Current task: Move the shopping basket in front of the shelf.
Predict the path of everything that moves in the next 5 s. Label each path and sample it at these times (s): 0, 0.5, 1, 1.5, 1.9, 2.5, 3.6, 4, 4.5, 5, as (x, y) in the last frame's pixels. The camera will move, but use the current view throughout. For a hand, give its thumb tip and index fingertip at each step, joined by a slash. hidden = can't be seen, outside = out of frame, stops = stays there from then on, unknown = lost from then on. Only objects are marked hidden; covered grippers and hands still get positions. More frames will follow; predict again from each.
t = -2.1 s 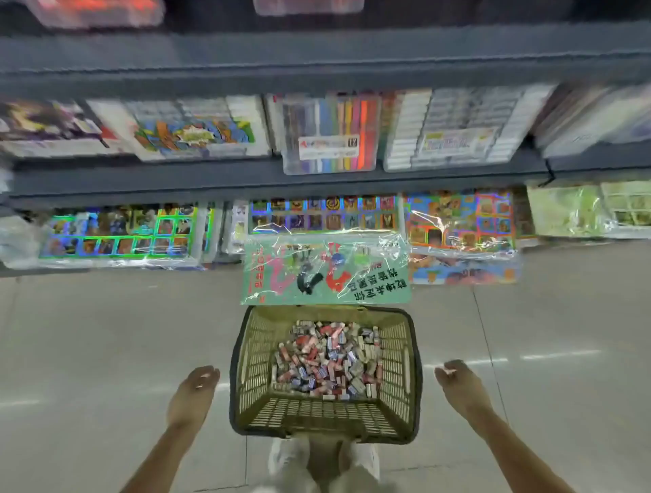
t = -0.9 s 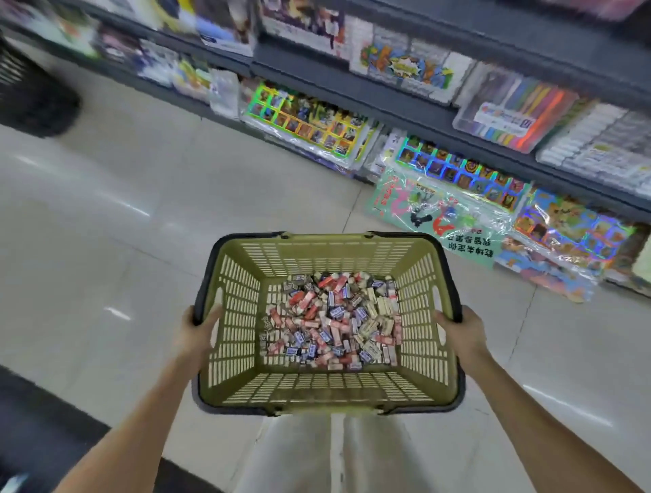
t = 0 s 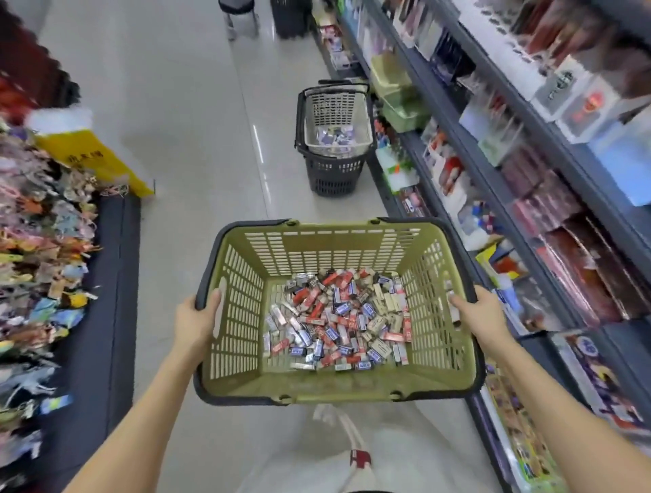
olive green shopping basket: (339, 313) (284, 149) (217, 62) (205, 2) outside outside outside outside outside outside
left hand: (217, 287)/(218, 295) (189, 147)/(193, 157) (137, 52)/(140, 68) outside outside outside outside outside outside outside
right hand: (449, 295)/(450, 299) (354, 117)/(358, 125) (278, 45)/(279, 45) outside/(265, 1) outside outside outside outside outside outside

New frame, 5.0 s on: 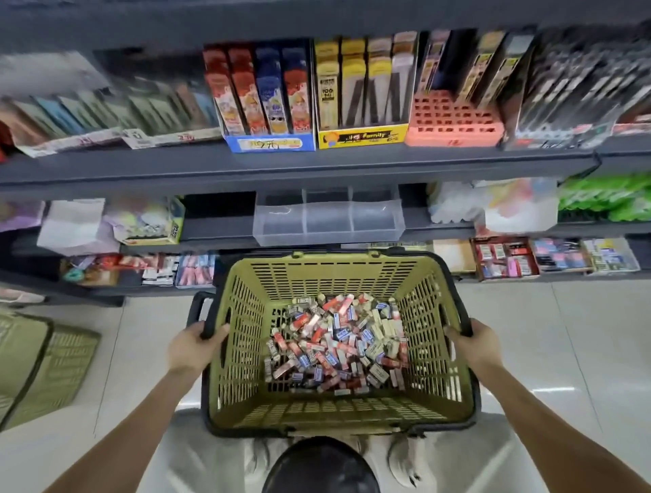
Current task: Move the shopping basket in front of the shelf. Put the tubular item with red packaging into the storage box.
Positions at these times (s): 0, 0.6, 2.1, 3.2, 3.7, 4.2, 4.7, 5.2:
bunch of red-wrapped erasers: hidden hidden hidden (284, 289) (299, 305) (274, 308) (277, 309) (262, 304)
left hand: (228, 323)/(219, 338) (244, 295)/(230, 283) (278, 284)/(283, 261) (302, 283)/(298, 282) (316, 290)/(317, 299) (285, 290)/(288, 295) (293, 293)/(293, 298) (274, 294)/(274, 289)
right hand: (445, 328)/(454, 333) (423, 291)/(429, 288) (330, 316)/(349, 319) (322, 304)/(335, 313) (302, 302)/(302, 294) (311, 324)/(314, 312) (286, 311)/(287, 317) (311, 327)/(296, 310)

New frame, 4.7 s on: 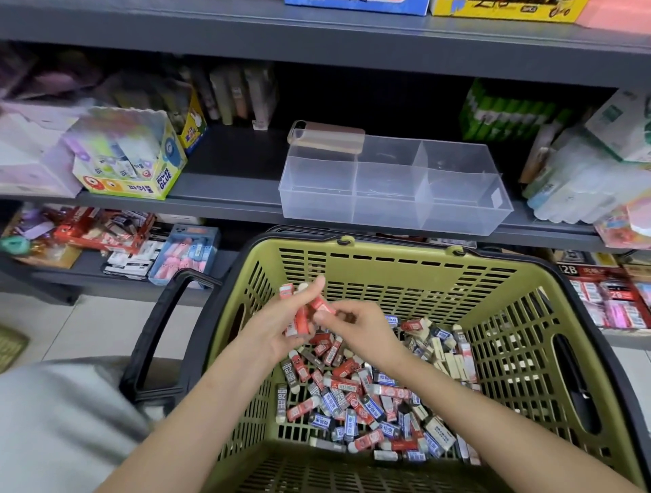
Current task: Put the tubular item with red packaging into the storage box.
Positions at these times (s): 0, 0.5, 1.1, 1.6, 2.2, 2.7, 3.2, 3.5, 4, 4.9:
clear divided storage box: (392, 186) (392, 186) (392, 186) (392, 186) (392, 186) (392, 186) (392, 186) (392, 186) (403, 194) (422, 203)
bunch of red-wrapped erasers: (298, 310) (275, 294) (272, 292) (323, 312) (325, 304) (316, 292) (290, 275) (254, 190) (274, 181) (289, 179)
pair of red-wrapped erasers: hidden hidden hidden hidden hidden hidden (378, 361) (420, 184) (418, 190) (399, 186)
left hand: (331, 282)/(323, 298) (301, 276)/(299, 274) (301, 279)/(298, 275) (358, 300)/(351, 300) (355, 297)/(344, 288) (342, 285)/(336, 279) (315, 265)/(308, 258) (285, 175)/(277, 167) (297, 173)/(292, 173) (310, 169)/(304, 169)
right hand: (313, 315)/(312, 326) (334, 362)/(313, 332) (327, 356)/(328, 346) (333, 312)/(332, 314) (365, 397)/(368, 373) (357, 386)/(357, 383) (370, 344)/(373, 351) (419, 166)/(411, 175) (416, 178)/(412, 184) (382, 175)/(393, 182)

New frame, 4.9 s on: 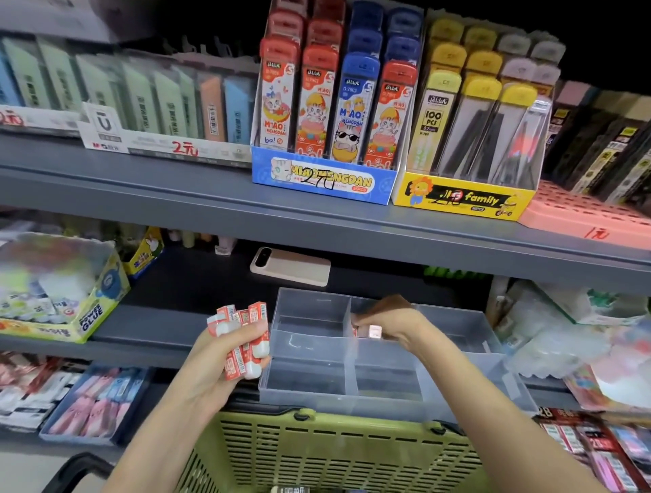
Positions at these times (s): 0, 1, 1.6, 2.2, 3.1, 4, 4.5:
bunch of red-wrapped erasers: (241, 338) (240, 340) (242, 335) (293, 342) (227, 338) (222, 336) (221, 339)
red-wrapped stick eraser: hidden hidden hidden (316, 326) (282, 331) stops
red-wrapped stick eraser: hidden hidden hidden hidden hidden (318, 319) (296, 330)
left hand: (267, 326)/(260, 327) (265, 329)/(260, 322) (267, 321)/(257, 317) (324, 335)/(327, 325) (250, 320)/(249, 314) (235, 312)/(237, 305) (232, 312)/(235, 308)
right hand: (348, 318)/(360, 326) (375, 326)/(372, 318) (379, 334)/(365, 329) (310, 350)/(320, 340) (292, 325)/(286, 309) (317, 304)/(313, 303) (309, 322)/(306, 321)

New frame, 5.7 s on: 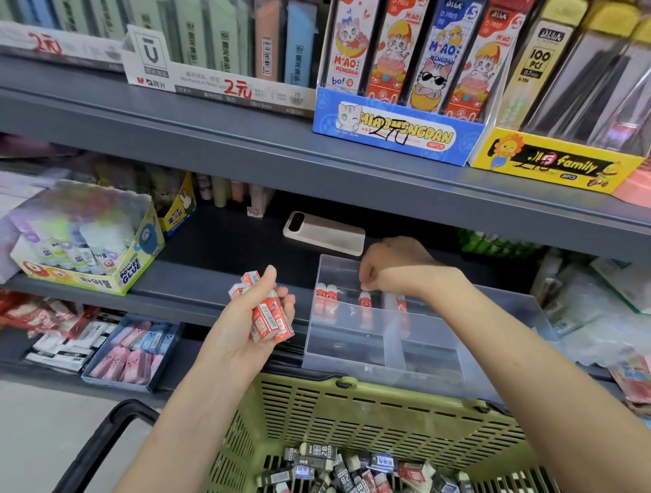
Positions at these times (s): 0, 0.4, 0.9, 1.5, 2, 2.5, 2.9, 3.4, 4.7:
bunch of red-wrapped erasers: (262, 307) (269, 304) (262, 303) (257, 297) (265, 300) (291, 321) (297, 325) (303, 322) hidden
red-wrapped stick eraser: hidden (286, 307) (288, 313) (343, 303) stops
red-wrapped stick eraser: hidden hidden hidden hidden (279, 298) (420, 273) (439, 295) (409, 314) (415, 314)
left hand: (276, 271)/(279, 280) (272, 266)/(283, 276) (268, 266)/(280, 270) (258, 263)/(273, 271) (268, 262)/(298, 271) (307, 277)/(327, 275) (309, 280)/(334, 286) (312, 275)/(320, 300) (281, 271)/(306, 276)
right hand: (363, 281)/(362, 279) (321, 264)/(325, 285) (280, 309)/(281, 306) (350, 288)/(355, 285) (277, 309)/(277, 312) (429, 291)/(424, 289) (434, 285)/(444, 292) (424, 298)/(416, 304) (358, 296)/(369, 300)

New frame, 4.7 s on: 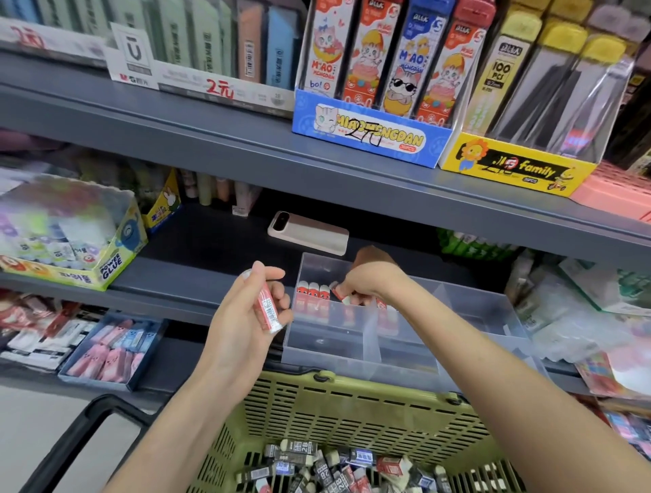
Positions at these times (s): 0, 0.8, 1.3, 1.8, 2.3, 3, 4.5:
clear divided storage box: (407, 325) (407, 325) (407, 325) (407, 325) (407, 325) (409, 328) (435, 355)
red-wrapped stick eraser: (338, 292) (333, 306) (341, 299) stops
red-wrapped stick eraser: (267, 308) (266, 310) (255, 306) (263, 305) (403, 302) (415, 304) (428, 344)
left hand: (259, 266)/(285, 271) (265, 270)/(299, 269) (257, 268)/(289, 269) (261, 268)/(300, 269) (358, 273)/(365, 258) (374, 294)/(365, 303) (296, 411)/(315, 416)
right hand: (339, 293)/(349, 297) (333, 294)/(341, 285) (349, 294)/(347, 295) (339, 282)/(334, 272) (382, 310)/(387, 316) (406, 302)/(424, 307) outside

